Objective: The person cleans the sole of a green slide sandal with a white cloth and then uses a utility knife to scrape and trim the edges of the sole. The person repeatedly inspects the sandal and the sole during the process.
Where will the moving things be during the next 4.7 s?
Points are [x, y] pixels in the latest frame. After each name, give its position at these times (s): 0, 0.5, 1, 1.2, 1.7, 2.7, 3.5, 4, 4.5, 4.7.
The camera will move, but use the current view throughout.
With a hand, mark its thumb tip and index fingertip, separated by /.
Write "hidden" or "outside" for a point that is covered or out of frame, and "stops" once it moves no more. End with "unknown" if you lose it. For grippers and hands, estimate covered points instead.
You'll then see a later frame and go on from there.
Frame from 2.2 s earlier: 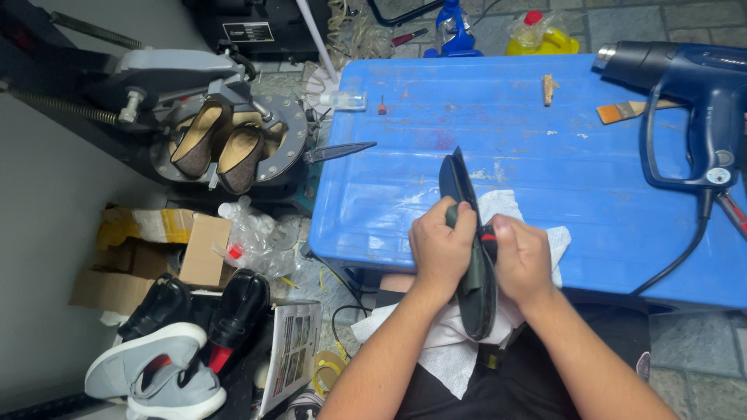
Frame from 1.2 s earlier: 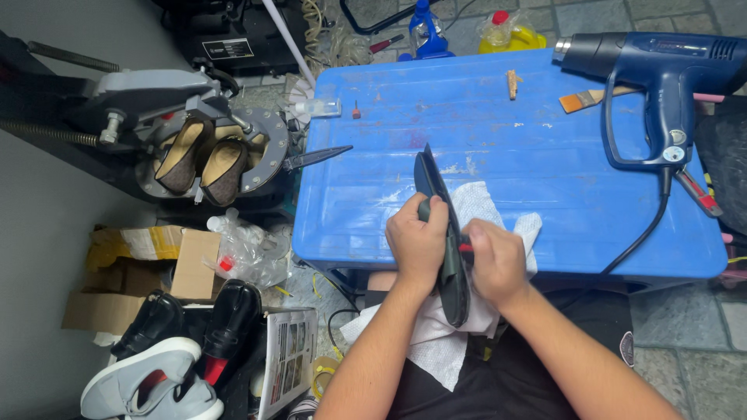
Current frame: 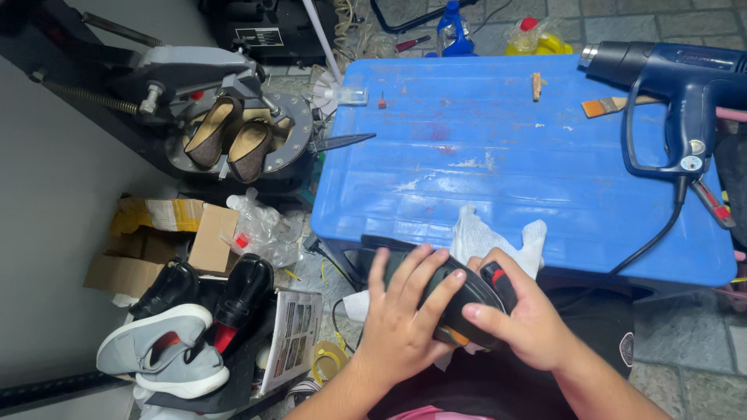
green slide sandal: [444, 292] [462, 309] [463, 309] [462, 296] [449, 278] [456, 262] [462, 263] [429, 313] [439, 256] [441, 246]
black and red utility knife: [500, 281] [459, 254] [484, 275] [479, 253] [471, 250] [480, 226] [490, 233] [450, 241] [469, 181] [472, 170]
left hand: [473, 336]/[458, 269] [484, 364]/[453, 271] [484, 359]/[462, 269] [482, 352]/[457, 256] [475, 329]/[445, 241] [478, 310]/[445, 220] [487, 315]/[461, 238] [441, 268]/[430, 256] [447, 193]/[436, 211] [455, 173]/[455, 189]
right hand: [469, 311]/[471, 290] [473, 250]/[454, 269] [495, 271]/[473, 282] [497, 249]/[469, 258] [481, 243]/[469, 259] [491, 209]/[469, 233] [504, 226]/[485, 243] [458, 225]/[449, 244] [477, 160]/[465, 186] [478, 147]/[467, 175]

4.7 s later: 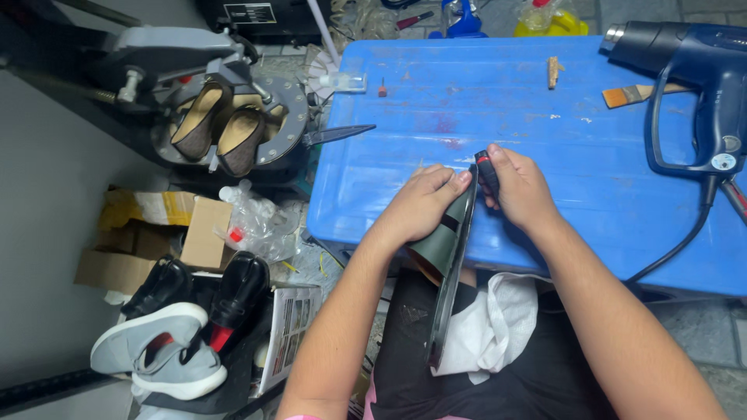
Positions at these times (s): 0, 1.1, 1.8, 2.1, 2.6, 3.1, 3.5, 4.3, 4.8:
green slide sandal: [449, 257] [490, 261] [490, 255] [501, 256] [486, 207] [485, 186] [465, 195] [483, 187] [483, 185]
black and red utility knife: [487, 170] [513, 174] [505, 200] [503, 176] [502, 181] [501, 165] [507, 174] [502, 166] [502, 170]
left hand: [468, 176]/[466, 192] [495, 170]/[486, 196] [477, 156]/[487, 180] [478, 159]/[482, 185] [472, 118]/[475, 142] [485, 177]/[457, 155] [485, 230]/[455, 241] [485, 164]/[493, 169] [482, 165]/[487, 168]
right hand: [495, 145]/[480, 176] [524, 154]/[510, 184] [519, 178]/[497, 197] [519, 158]/[495, 180] [521, 161]/[496, 175] [519, 150]/[496, 176] [528, 152]/[494, 179] [517, 146]/[507, 167] [518, 151]/[506, 170]

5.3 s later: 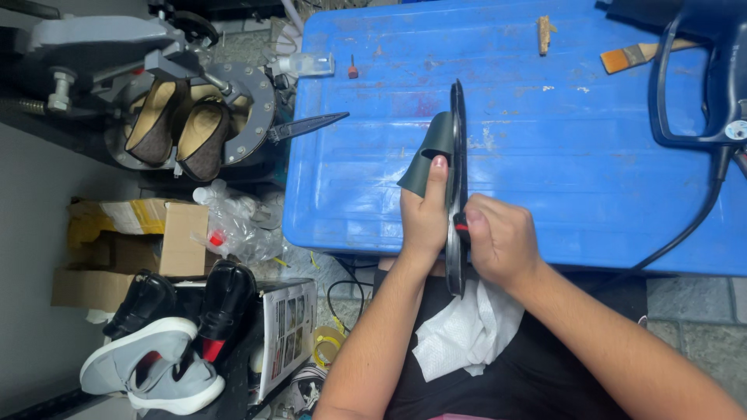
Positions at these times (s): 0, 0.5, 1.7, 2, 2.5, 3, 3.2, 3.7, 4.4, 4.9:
green slide sandal: [449, 184] [451, 160] [408, 197] [388, 324] [453, 380] [452, 331] [457, 338] [438, 348] [427, 365] [425, 360]
black and red utility knife: [461, 225] [461, 225] [514, 285] [537, 318] [464, 300] [466, 291] [480, 305] [449, 250] [426, 260] [437, 308]
left hand: [439, 161]/[453, 162] [443, 128]/[455, 148] [394, 175]/[412, 185] outside/[473, 409] outside/[451, 364] [493, 369]/[434, 274] [499, 382]/[445, 277] [421, 270]/[430, 268] [401, 252]/[442, 272] [405, 236]/[442, 271]
right hand: [472, 208]/[473, 227] [475, 205]/[475, 221] [449, 292]/[483, 284] [483, 354]/[489, 320] [481, 289]/[443, 322] [484, 285]/[454, 313] [495, 303]/[470, 322] [463, 245]/[446, 277] [430, 258]/[432, 280] [428, 321]/[444, 309]

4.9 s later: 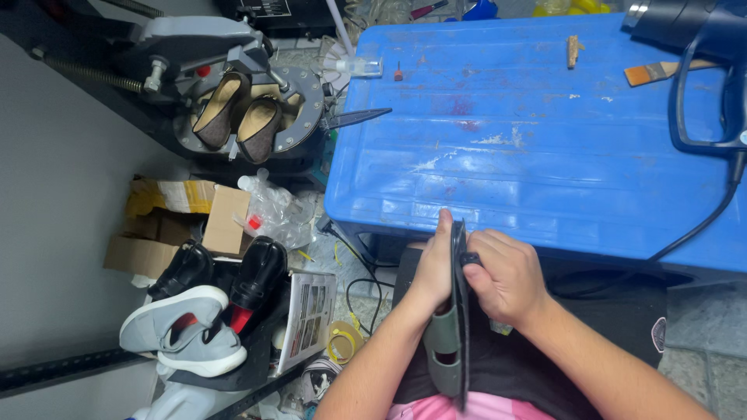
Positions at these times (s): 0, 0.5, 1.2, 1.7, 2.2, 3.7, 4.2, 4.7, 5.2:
green slide sandal: [451, 321] [479, 277] [482, 281] [470, 280] [481, 274] [471, 187] [483, 191] stops
black and red utility knife: [470, 259] [495, 236] [508, 261] [496, 264] [500, 235] [569, 230] [539, 208] [507, 202] [534, 233]
left hand: [441, 206]/[472, 244] [458, 219]/[473, 242] [475, 205]/[490, 240] [459, 202]/[476, 229] [465, 205]/[472, 233] [512, 229]/[531, 193] [491, 225]/[494, 181] [498, 237]/[492, 190] [498, 239]/[493, 190]
right hand: [464, 264]/[476, 264] [509, 217]/[487, 249] [523, 242]/[504, 257] [514, 249]/[494, 263] [515, 215]/[497, 241] [502, 240]/[532, 229] [555, 181]/[520, 218] [514, 183]/[486, 202] [541, 219]/[534, 238]

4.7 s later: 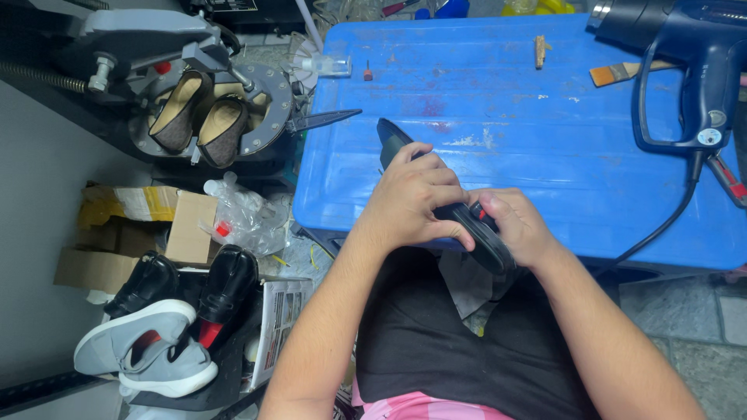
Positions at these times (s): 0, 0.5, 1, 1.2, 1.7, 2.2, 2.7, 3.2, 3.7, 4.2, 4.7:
green slide sandal: [449, 208] [454, 208] [475, 208] [483, 245] [482, 321] [445, 345] [449, 328] [474, 351] [462, 317] [481, 245] [482, 240]
black and red utility knife: [481, 212] [507, 245] [546, 214] [546, 224] [548, 258] [441, 241] [464, 265] [490, 293] [487, 249] [496, 187] [501, 230]
left hand: [472, 250]/[465, 202] [471, 252]/[466, 201] [492, 233]/[471, 189] [500, 264]/[461, 219] [488, 298]/[473, 278] [424, 245]/[421, 241] [411, 203]/[428, 223] [460, 285]/[430, 243] [465, 277]/[452, 286] [484, 196]/[477, 212] [479, 191]/[478, 205]
right hand: [487, 193]/[461, 211] [513, 232]/[507, 250] [550, 243]/[520, 230] [516, 290]/[522, 250] [554, 311]/[529, 276] [456, 240]/[437, 238] [463, 281]/[435, 282] [507, 283]/[464, 295] [507, 221]/[477, 254] [512, 166]/[505, 192] [518, 209]/[496, 220]

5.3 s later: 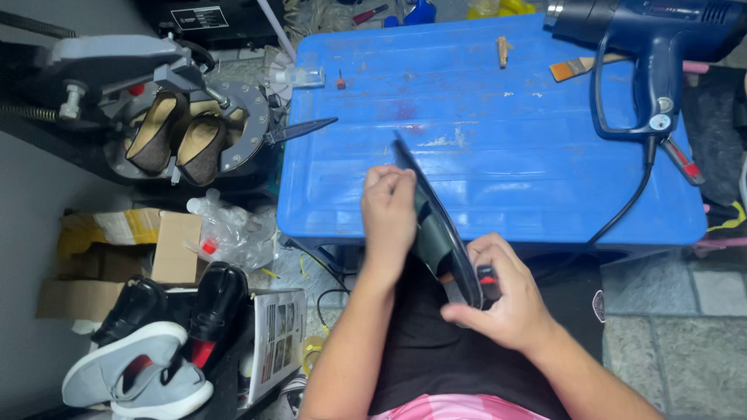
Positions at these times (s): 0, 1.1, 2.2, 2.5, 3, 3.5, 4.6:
green slide sandal: [438, 228] [466, 313] [471, 320] [465, 311] [450, 297] [443, 293] [432, 297]
black and red utility knife: [487, 281] [451, 275] [466, 285] [481, 280] [444, 230] [452, 233] [453, 298]
left hand: [410, 171]/[415, 181] [471, 321]/[440, 280] [478, 318]/[454, 280] [472, 301]/[454, 274] [434, 256]/[430, 244] [449, 262]/[431, 244] [414, 205]/[427, 210]
right hand: [454, 308]/[472, 276] [454, 260]/[459, 287] [464, 272]/[480, 288] [485, 267]/[484, 287] [456, 214]/[444, 246] [460, 218]/[445, 250] [458, 287]/[460, 295]

